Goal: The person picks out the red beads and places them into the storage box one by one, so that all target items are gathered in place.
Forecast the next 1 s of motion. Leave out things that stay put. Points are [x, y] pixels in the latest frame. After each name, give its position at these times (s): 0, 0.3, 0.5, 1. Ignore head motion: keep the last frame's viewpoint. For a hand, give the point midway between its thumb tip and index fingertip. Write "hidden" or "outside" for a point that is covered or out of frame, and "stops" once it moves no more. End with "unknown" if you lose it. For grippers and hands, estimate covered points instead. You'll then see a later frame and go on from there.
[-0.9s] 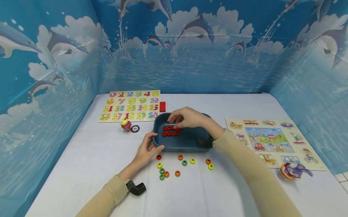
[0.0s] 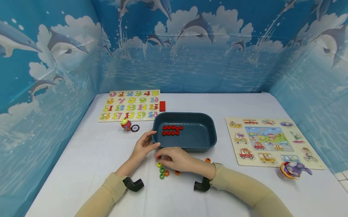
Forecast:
red bead: [159, 157] [159, 157] [160, 159] [171, 160]
right hand: [163, 160] [161, 158] [163, 161] [174, 160]

